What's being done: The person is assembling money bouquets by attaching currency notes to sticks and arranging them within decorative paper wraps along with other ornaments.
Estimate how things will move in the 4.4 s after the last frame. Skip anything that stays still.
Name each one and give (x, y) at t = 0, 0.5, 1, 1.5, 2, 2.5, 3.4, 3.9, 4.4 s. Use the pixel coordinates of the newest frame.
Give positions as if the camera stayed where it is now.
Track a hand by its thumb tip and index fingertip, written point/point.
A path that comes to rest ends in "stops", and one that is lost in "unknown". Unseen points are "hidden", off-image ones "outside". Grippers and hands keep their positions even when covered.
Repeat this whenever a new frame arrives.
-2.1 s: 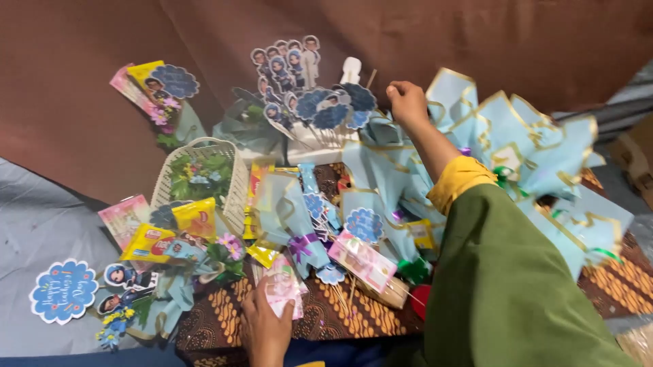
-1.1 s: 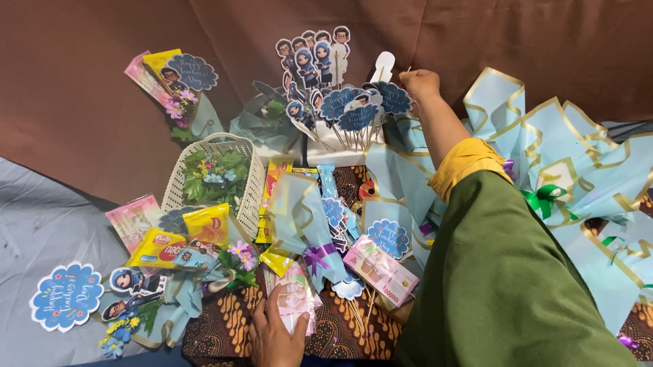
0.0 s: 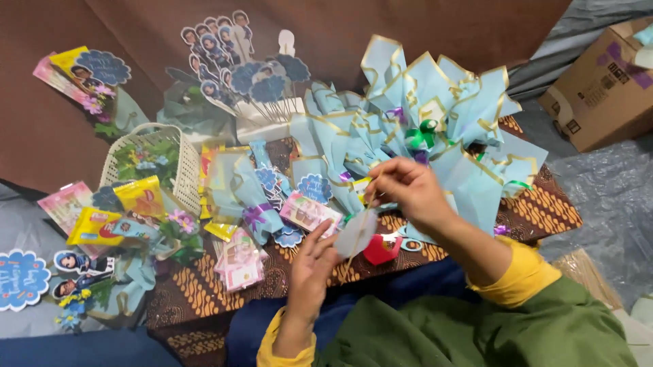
blue cloud-shaped paper topper with white back: (355, 233) (347, 238) (343, 250) (334, 250) (282, 205) (298, 202) stops
thin wooden skewer: (359, 236) (372, 250) (359, 271) (350, 278) (371, 290) (365, 292) (374, 262) (372, 249) (395, 218)
pink banknote in clear sleeve: (241, 259) (241, 259) (241, 259) (241, 259) (241, 259) (254, 257) (317, 271) (352, 258) (354, 274)
left hand: (334, 252)/(330, 222) (314, 271)/(277, 243) (343, 270)/(335, 258) (330, 264)/(330, 257) (278, 220)/(275, 206) (249, 261)/(227, 258) (311, 310)/(302, 266) (364, 292)/(356, 259) (336, 277)/(344, 263)
right hand: (379, 182)/(373, 175) (413, 285)/(415, 276) (379, 302)/(376, 289) (371, 315)/(366, 313) (395, 328)/(387, 329) (385, 328)/(380, 328) (383, 296)/(380, 300) (371, 287)/(372, 283) (395, 272)/(397, 273)

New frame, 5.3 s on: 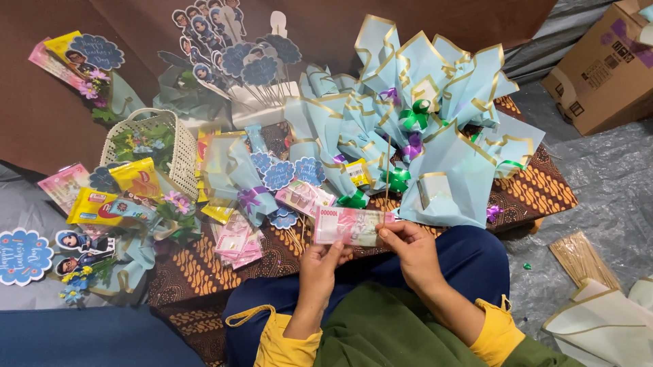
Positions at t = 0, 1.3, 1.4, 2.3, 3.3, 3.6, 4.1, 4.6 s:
thin wooden skewer: (387, 192) (364, 256) (366, 257) (351, 235) hidden hidden hidden (337, 240)
pink banknote in clear sleeve: (352, 226) (347, 234) (351, 234) (294, 243) (277, 235) (279, 225) (345, 230) (314, 230)
left hand: (338, 245)/(343, 244) (340, 242)/(341, 235) (345, 244)/(345, 234) (266, 234)/(298, 214) (278, 235)/(266, 226) (279, 232)/(268, 230) (334, 245)/(323, 220) (319, 235)/(305, 218)
right hand: (385, 234)/(381, 229) (376, 279)/(375, 279) (378, 279)/(377, 280) (363, 256)/(363, 255) (353, 232)/(352, 228) (352, 228)/(353, 225) (360, 220)/(359, 216) (341, 260)/(341, 257)

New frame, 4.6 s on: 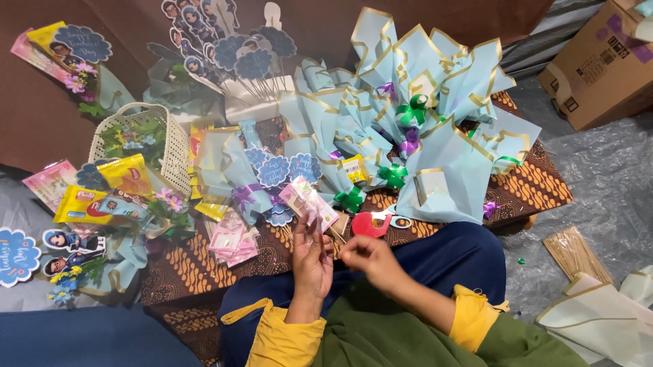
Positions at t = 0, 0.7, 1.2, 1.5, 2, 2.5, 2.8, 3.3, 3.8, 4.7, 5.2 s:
thin wooden skewer: (337, 236) (321, 234) (322, 235) (324, 239) (330, 250) (351, 274) (351, 279) (329, 269) (332, 278) (328, 268) (331, 271)
pink banknote in clear sleeve: (314, 226) (303, 219) (304, 220) (304, 222) (309, 226) (335, 239) (338, 238) (325, 241) (338, 254) (329, 242) (317, 242)
red tape dispenser: (370, 225) (370, 225) (370, 225) (370, 225) (370, 225) (369, 216) (357, 220) (344, 238) (352, 245) (348, 231) (340, 232)
left hand: (319, 231)/(304, 213) (308, 229)/(305, 222) (313, 233)/(292, 211) (315, 234)/(303, 217) (321, 235)/(311, 227) (342, 248)/(335, 235) (344, 249)/(336, 234) (330, 263)/(325, 260) (340, 273)/(339, 267) (331, 262)/(328, 256) (332, 262)/(327, 257)
right hand: (341, 256)/(340, 253) (348, 263)/(346, 259) (349, 265)/(348, 263) (347, 267)/(346, 267) (385, 228)/(384, 220) (381, 222)/(384, 223) (368, 228)/(365, 230) (361, 240)/(352, 238) (363, 251)/(366, 256) (368, 248)/(370, 254) (367, 254)/(369, 253)

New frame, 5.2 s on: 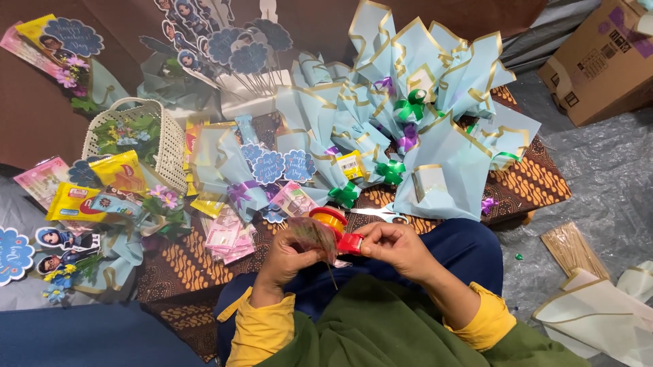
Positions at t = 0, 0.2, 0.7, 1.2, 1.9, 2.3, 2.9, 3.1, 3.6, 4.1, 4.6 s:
thin wooden skewer: (329, 268) (329, 268) (348, 263) (343, 262) (345, 270) (346, 273) (346, 269) (346, 270) (347, 272) (333, 258) (347, 257)
pink banknote in clear sleeve: (314, 239) (304, 233) (338, 225) (337, 229) (347, 236) (351, 237) (353, 236) (357, 240) (357, 244) (328, 227) (343, 230)
red tape dispenser: (335, 229) (330, 226) (360, 230) (365, 219) (362, 224) (362, 224) (362, 224) (362, 224) (362, 224) (357, 221) (355, 232)
left hand: (330, 259)/(324, 254) (325, 255)/(320, 239) (349, 240)/(338, 233) (343, 239)/(337, 231) (349, 247)/(346, 241) (351, 249)/(349, 242) (352, 250)/(342, 256) (353, 254)/(344, 257) (354, 258)/(353, 249) (333, 235)/(330, 235) (350, 239)/(344, 237)
right hand: (365, 250)/(367, 249) (362, 251)/(367, 248) (368, 227)/(393, 190) (381, 219)/(397, 189) (365, 213)/(358, 199) (359, 216)/(342, 171) (356, 221)/(358, 210) (354, 224)/(363, 218) (360, 228)/(364, 223) (382, 242)/(379, 223) (363, 231)/(371, 234)

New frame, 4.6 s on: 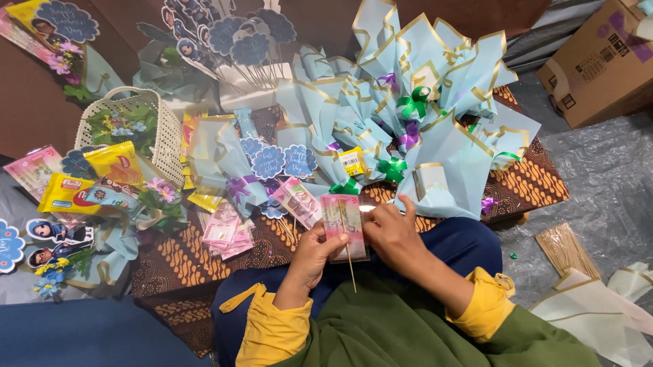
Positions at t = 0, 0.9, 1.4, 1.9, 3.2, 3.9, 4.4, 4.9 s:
thin wooden skewer: (348, 254) hidden hidden (317, 264) (341, 242) (341, 258) (345, 264) (346, 259)
pink banknote in clear sleeve: (344, 227) (330, 259) (321, 252) (304, 246) (326, 219) (346, 226) (351, 230) (353, 224)
red tape dispenser: (365, 228) (324, 240) (326, 240) (316, 237) (358, 215) hidden hidden (359, 222)
left hand: (351, 237)/(345, 235) (329, 269)/(330, 260) (323, 264)/(323, 252) (316, 258)/(314, 251) (333, 224)/(328, 223) (351, 238)/(345, 242) (353, 240)/(349, 243) (352, 236)/(347, 235)
right hand: (364, 229)/(371, 231) (341, 259)/(345, 259) (351, 258)/(356, 261) (345, 255)/(349, 257) (380, 217)/(394, 197) (349, 215)/(368, 166) (345, 219)/(360, 173) (357, 211)/(382, 166)

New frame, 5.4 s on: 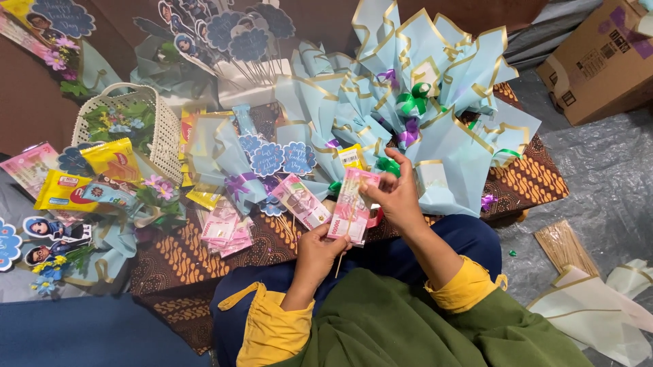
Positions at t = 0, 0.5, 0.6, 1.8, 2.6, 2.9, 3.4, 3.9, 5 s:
thin wooden skewer: (345, 240) (340, 240) (340, 240) (334, 231) (336, 230) (337, 230) (337, 230) (340, 231) (325, 225)
pink banknote in clear sleeve: (353, 206) (344, 203) (343, 203) (335, 197) (333, 203) (331, 201) (332, 204) (330, 204) (311, 200)
left hand: (350, 238)/(345, 232) (342, 235)/(338, 231) (341, 235)/(337, 230) (338, 230)/(335, 224) (333, 226)/(327, 232) (332, 226)/(328, 233) (335, 226)/(329, 234) (337, 227)/(331, 233) (322, 222)/(322, 219)
right hand: (364, 189)/(392, 152) (356, 213)/(356, 206) (353, 216)/(352, 207) (337, 219)/(356, 167) (336, 226)/(354, 169) (339, 226)/(351, 174) (341, 227)/(350, 181) (342, 229)/(350, 180) (338, 245)/(333, 248)

